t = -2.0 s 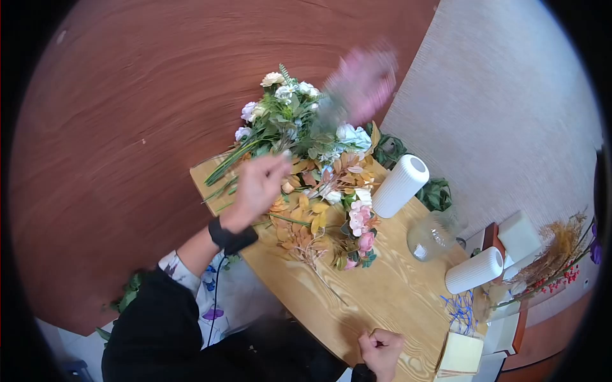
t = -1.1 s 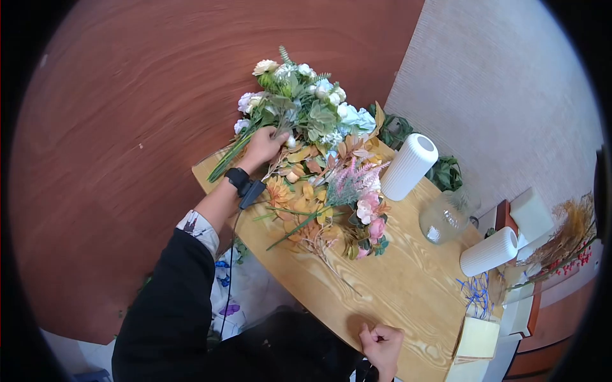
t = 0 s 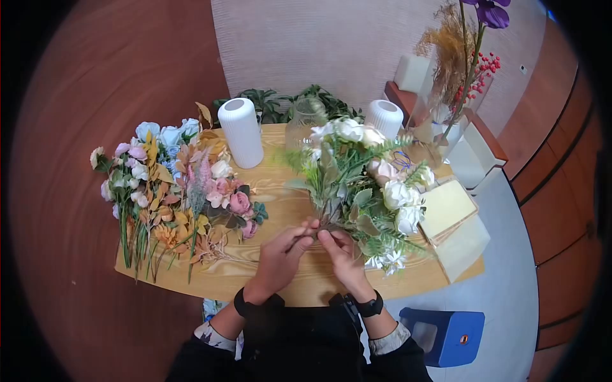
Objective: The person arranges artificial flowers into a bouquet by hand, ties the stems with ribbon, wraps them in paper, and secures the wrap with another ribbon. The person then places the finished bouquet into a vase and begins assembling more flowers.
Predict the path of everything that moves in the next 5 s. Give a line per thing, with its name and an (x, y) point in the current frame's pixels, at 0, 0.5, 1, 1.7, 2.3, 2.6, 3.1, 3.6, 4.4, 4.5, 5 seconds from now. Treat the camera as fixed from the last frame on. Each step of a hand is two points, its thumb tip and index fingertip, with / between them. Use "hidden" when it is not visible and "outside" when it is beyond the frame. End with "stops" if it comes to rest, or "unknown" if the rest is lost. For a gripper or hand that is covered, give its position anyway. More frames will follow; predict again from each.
white rose, daisy and fern bunch: (359, 186) (148, 172) (182, 161) (256, 196) (336, 202) (325, 204) (319, 206) (303, 213) (299, 244) (300, 232) (306, 206)
cream and blush rose bunch: (382, 177) (398, 175) (389, 175) (389, 182) (384, 175) (378, 177) (383, 168) (364, 159) (336, 193) (328, 184) hidden
left hand: (311, 241)/(312, 231) (221, 218)/(234, 218) (245, 230)/(266, 230) (224, 266)/(244, 261) (317, 251)/(317, 246) (316, 250)/(311, 240) (317, 251)/(311, 246) (315, 242)/(311, 241) (309, 250)/(302, 235) (310, 254)/(304, 238) (314, 260)/(313, 244)
right hand: (318, 234)/(310, 225) (365, 216)/(356, 215) (349, 226)/(342, 223) (343, 230)/(337, 223) (327, 242)/(322, 235) (324, 245)/(320, 242) (325, 237)/(313, 236) (334, 246)/(327, 239) (328, 253)/(325, 244) (330, 257)/(327, 249) (317, 241)/(314, 240)

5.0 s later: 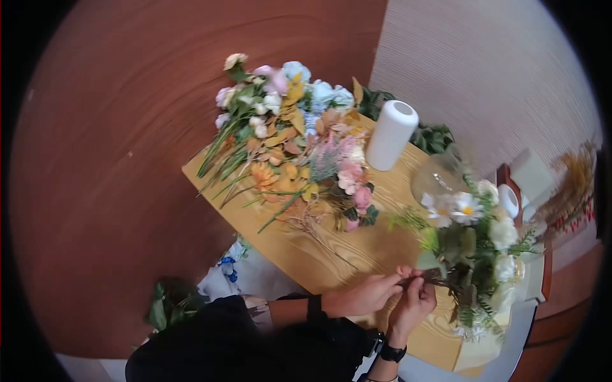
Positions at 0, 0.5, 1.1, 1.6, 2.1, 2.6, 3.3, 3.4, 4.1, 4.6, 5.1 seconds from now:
white rose, daisy and fern bunch: (469, 258) (450, 252) (467, 271) (464, 268) (465, 267) (465, 268) (470, 263) (465, 269) (435, 286) (437, 290) (481, 279)
pale yellow rose stem: (235, 86) (235, 86) (234, 90) (220, 76) (239, 62) (269, 67) (445, 202) (458, 216) (436, 187) (438, 190) (471, 187)
cream peony stem: hidden hidden (232, 100) (229, 78) (229, 59) (271, 90) (372, 274) (423, 297) (380, 262) (380, 257) (421, 242)
left hand: (398, 289)/(405, 275) (356, 295)/(362, 291) (223, 135)/(222, 132) (208, 117)/(215, 118) (223, 114)/(234, 113) (248, 134)/(255, 132) (348, 266)/(357, 255) (372, 278)/(388, 270) (374, 286)/(376, 277) (373, 285)/(375, 277) (393, 276)/(413, 268)
right hand: (414, 277)/(410, 273) (400, 284)/(394, 282) (412, 297)/(413, 295) (419, 296)/(419, 293) (415, 297)/(417, 294) (407, 303)/(412, 299) (403, 270)/(401, 272) (390, 277)/(389, 272) (398, 281)/(405, 271) (400, 277)/(411, 269) (404, 281)/(420, 275)

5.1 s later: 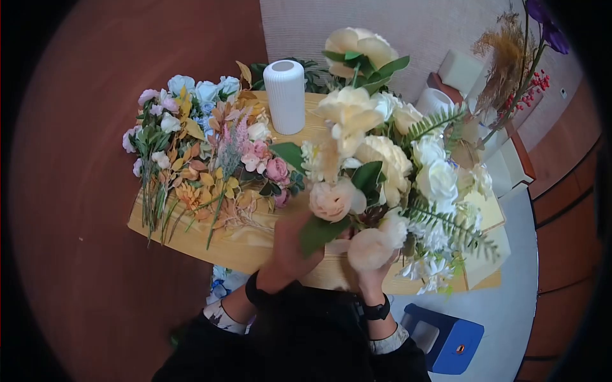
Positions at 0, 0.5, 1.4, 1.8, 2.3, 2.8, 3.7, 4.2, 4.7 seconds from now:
white rose, daisy and fern bunch: (435, 196) (415, 186) (415, 205) (410, 230) (403, 238) (407, 231) (410, 201) (403, 207) (406, 209)
cream and blush rose bunch: hidden hidden hidden (444, 222) (437, 223) (441, 220) (461, 218) (446, 209) hidden
pale yellow rose stem: (368, 105) (392, 117) (414, 117) (374, 123) (377, 135) (377, 136) (238, 119) (271, 112) (293, 115)
cream peony stem: (344, 186) (379, 176) (369, 195) (344, 223) (317, 220) (308, 201) (297, 179) (361, 161) (373, 168)
left hand: (326, 235)/(341, 218) (337, 227)/(337, 217) (332, 239)/(334, 227) (334, 255)/(331, 235) (330, 253)/(323, 236) (311, 235)/(307, 221) (311, 220)/(309, 212) (326, 219)/(322, 209) (331, 224)/(331, 214)
right hand: (350, 232)/(366, 218) (348, 233)/(354, 248) (342, 240)/(348, 229) (365, 248)/(373, 240) (360, 255)/(366, 245) (337, 241)/(340, 230) (341, 230)/(341, 222) (330, 237)/(333, 230) (332, 234)/(335, 231)

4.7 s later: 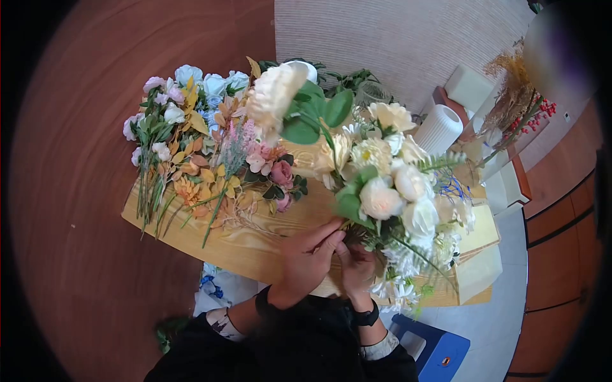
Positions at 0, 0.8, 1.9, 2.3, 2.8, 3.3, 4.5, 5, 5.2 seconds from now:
white rose, daisy and fern bunch: (411, 224) (429, 248) (423, 208) (423, 203) (419, 212) hidden (426, 216) (411, 203) (421, 209)
pale yellow rose stem: (306, 119) (340, 111) (219, 121) stops
cream peony stem: (382, 181) (413, 201) (426, 182) (419, 177) (390, 177) hidden (414, 187) (404, 173) (412, 177)
pink peony stem: (147, 105) (147, 105) (147, 114) (124, 101) (340, 133) (394, 205) (370, 88) (143, 105) (149, 106)
left hand: (338, 235)/(338, 224) (339, 233)/(333, 229) (140, 166)/(136, 162) (124, 165)/(129, 165) (277, 230)/(286, 229) (343, 246)/(349, 236) (299, 211)/(298, 201) (143, 164)/(139, 163) (181, 176)/(178, 169)
right hand: (335, 243)/(338, 241) (337, 242)/(341, 245) (359, 240)/(359, 238) (358, 239)/(355, 240) (343, 238)/(342, 233) unknown

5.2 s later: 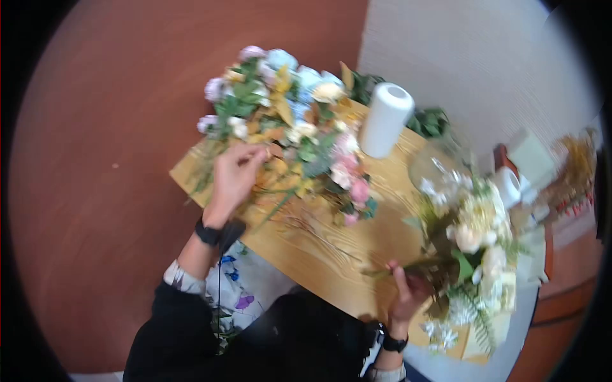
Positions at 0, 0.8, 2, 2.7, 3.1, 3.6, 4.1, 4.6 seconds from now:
pink feathery flower sprig: (325, 160) (325, 160) (325, 160) (325, 160) (321, 160) (364, 219) stops
white rose, daisy and fern bunch: (473, 263) (469, 253) (468, 251) (476, 254) (473, 258) (474, 253) stops
pale yellow rose stem: (314, 119) (314, 119) (291, 90) (233, 90) stops
cream peony stem: (475, 232) (474, 207) (482, 214) (495, 222) (494, 227) (491, 224) stops
white two-bloom flower stem: hidden (409, 152) hidden hidden hidden (324, 149) stops
pink rose and hydrangea bunch: (351, 186) (351, 186) (351, 186) (351, 186) (351, 189) (397, 230) stops
short yellow leaf sprig: (292, 181) (292, 181) (292, 181) (292, 181) (292, 179) (326, 219) stops
dusty orange leaf branch: hidden hidden (320, 117) (320, 117) (320, 117) (320, 117) (320, 105) (341, 110)
left hand: (262, 160)/(259, 152) (351, 252)/(357, 254) (241, 156)/(243, 161) (258, 177)/(256, 168) (288, 212)/(293, 197) (317, 207)/(318, 196) (287, 152)/(286, 153) (259, 146)/(224, 111)
right hand: (397, 268)/(396, 264) (401, 266)/(400, 262) (405, 269)/(407, 265) (409, 267)/(410, 264) (411, 270)/(411, 267) stops

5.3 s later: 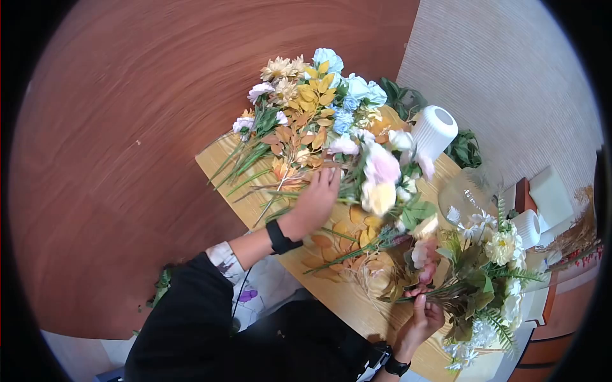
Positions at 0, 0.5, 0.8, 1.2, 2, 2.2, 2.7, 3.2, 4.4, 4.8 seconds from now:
white rose, daisy and fern bunch: (483, 282) (481, 280) (482, 281) (484, 282) (485, 286) (484, 285) (485, 283) (485, 282) (492, 299) (488, 301)
cream peony stem: (499, 252) (500, 253) (499, 254) (501, 254) (501, 255) (500, 254) (500, 256) (500, 255) (498, 237) (481, 237)
pink peony stem: (387, 172) (399, 185) stops
long yellow and rust leaf branch: (306, 119) (306, 119) (306, 119) (316, 116) (360, 159) stops
light blue mixed flower bunch: (348, 103) (348, 103) (348, 103) (348, 103) (348, 103) (347, 101) (337, 92) (336, 66) (415, 243) (450, 287)
left hand: (327, 195)/(338, 170) (296, 158)/(279, 130) (289, 154)/(269, 131) (294, 145)/(300, 125) (273, 151)/(274, 143) (278, 144)/(275, 137) (264, 131)/(270, 131) (255, 121)/(259, 119) (373, 281)/(382, 275) (393, 310)/(400, 297)
right hand: (421, 293)/(420, 292) (422, 293)/(421, 292) (421, 293)/(420, 292) (421, 293)/(421, 292) (423, 295)/(423, 294) (425, 295)/(422, 295) (424, 294)/(421, 295) (425, 295)/(424, 294) (431, 294)/(424, 307) (433, 294)/(429, 303)

